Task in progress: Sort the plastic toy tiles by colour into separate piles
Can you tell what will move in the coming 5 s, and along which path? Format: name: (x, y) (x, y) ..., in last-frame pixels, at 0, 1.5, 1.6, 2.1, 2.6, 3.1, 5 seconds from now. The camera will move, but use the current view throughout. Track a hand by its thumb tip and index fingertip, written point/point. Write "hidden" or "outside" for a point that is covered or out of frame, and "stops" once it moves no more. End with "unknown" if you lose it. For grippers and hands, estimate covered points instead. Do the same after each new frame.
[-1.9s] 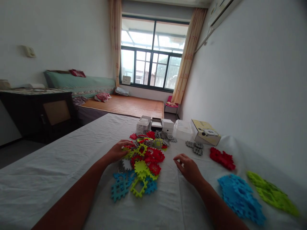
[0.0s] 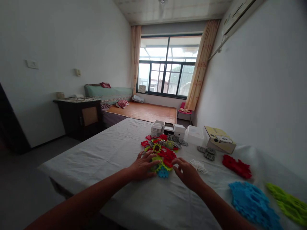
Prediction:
lime green solid tile: (157, 160) (175, 159) (186, 156) hidden hidden hidden hidden
lime green frame tile: (156, 169) (156, 169) (156, 169) (156, 169) (156, 169) (158, 161) hidden
left hand: (154, 177)/(161, 163) (165, 163)/(168, 161) (163, 162)/(165, 162) (162, 161)/(165, 161) (162, 169)/(164, 163) (157, 165)/(160, 160) (161, 162)/(160, 164)
right hand: (175, 167)/(172, 167) (181, 161)/(177, 159) (191, 158)/(188, 156) unknown

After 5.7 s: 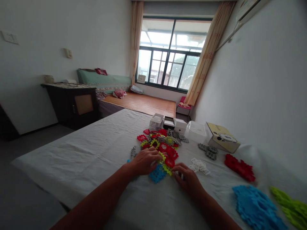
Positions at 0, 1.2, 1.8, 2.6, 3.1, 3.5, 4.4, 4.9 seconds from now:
lime green tile: (167, 169) outside hidden hidden hidden hidden hidden hidden
lime green window tile: (161, 157) (170, 164) (171, 167) hidden hidden hidden hidden hidden
lime green square frame tile: (154, 144) (154, 144) (154, 144) (154, 144) (156, 144) (166, 153) (266, 175) (285, 197)
left hand: (158, 163)/(164, 162) (167, 165)/(169, 166) (168, 165)/(170, 164) (159, 157)/(165, 156) (155, 148)/(157, 139) (164, 154)/(165, 151) (163, 157)/(167, 157) (164, 158)/(166, 157)
right hand: (174, 173)/(172, 173) outside (179, 172)/(176, 164) unknown

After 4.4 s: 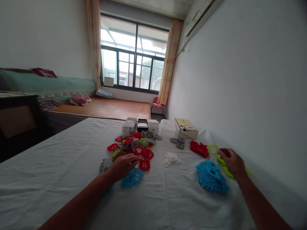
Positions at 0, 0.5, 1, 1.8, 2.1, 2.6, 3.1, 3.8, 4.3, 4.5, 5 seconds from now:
lime green square frame tile: (213, 150) (225, 162) hidden hidden hidden hidden hidden hidden hidden hidden hidden
lime green frame tile: hidden hidden hidden (125, 146) (127, 148) (128, 147) (128, 149) (142, 153) (196, 148) (237, 158) hidden
left hand: (137, 162)/(142, 161) (138, 163)/(141, 161) (127, 148)/(131, 144) (120, 152)/(122, 146) (121, 155)/(124, 150) (124, 154)/(128, 152) (126, 156)/(128, 150) (139, 160)/(143, 158) (138, 163)/(142, 163) (140, 163)/(144, 164) (124, 150)/(128, 148)
right hand: (219, 153)/(220, 152) (225, 165)/(224, 158) (209, 152)/(207, 146) (152, 160)/(148, 156) (152, 162)/(147, 158) (151, 163)/(146, 161) (151, 163)/(146, 162) (149, 159)/(146, 154) (201, 150)/(200, 146) (239, 157)/(238, 155) (210, 152)/(208, 150)

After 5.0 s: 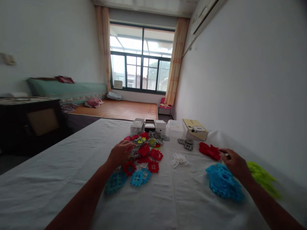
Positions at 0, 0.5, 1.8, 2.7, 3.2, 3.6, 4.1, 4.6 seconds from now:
lime green solid square tile: (125, 157) (126, 158) (128, 161) (175, 160) hidden hidden hidden hidden
lime green frame tile: (153, 142) (153, 142) (153, 142) (153, 142) (153, 142) (153, 142) (153, 142) (147, 144)
left hand: (132, 149)/(136, 147) (124, 157)/(129, 154) (129, 167)/(132, 158) (139, 160)/(143, 156) (139, 157)/(143, 156) (136, 154)/(139, 153) (128, 151)/(131, 146) (132, 155)/(135, 148)
right hand: (221, 154)/(218, 151) (147, 172)/(143, 164) (153, 166)/(147, 165) (181, 158)/(179, 155) unknown

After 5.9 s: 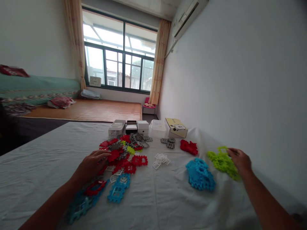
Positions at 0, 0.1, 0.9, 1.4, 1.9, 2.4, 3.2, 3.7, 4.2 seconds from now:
lime green tile: (130, 150) (130, 150) (129, 153) (135, 154) (215, 151) hidden hidden hidden hidden
red frame tile: (140, 160) (140, 160) (140, 160) (140, 160) (140, 160) (140, 160) (170, 142) (182, 145) hidden
left hand: (108, 159)/(111, 156) (108, 159)/(111, 156) (104, 165)/(106, 165) (104, 162)/(106, 164) (107, 160)/(110, 159) (114, 162)/(117, 161) (113, 163)/(117, 163) stops

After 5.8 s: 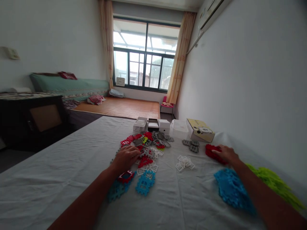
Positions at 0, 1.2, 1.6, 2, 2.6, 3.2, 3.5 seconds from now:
grey tile: (151, 152) (174, 143) (185, 142) hidden hidden hidden hidden
blue tile: (143, 185) (143, 185) (143, 185) (143, 185) (140, 179) (153, 159) (234, 164)
left hand: (139, 155)/(141, 156) (143, 166)/(143, 164) (143, 166)/(143, 164) (134, 150)/(134, 150) (131, 150)/(131, 152) (129, 149)/(130, 149) (129, 148)/(130, 147)

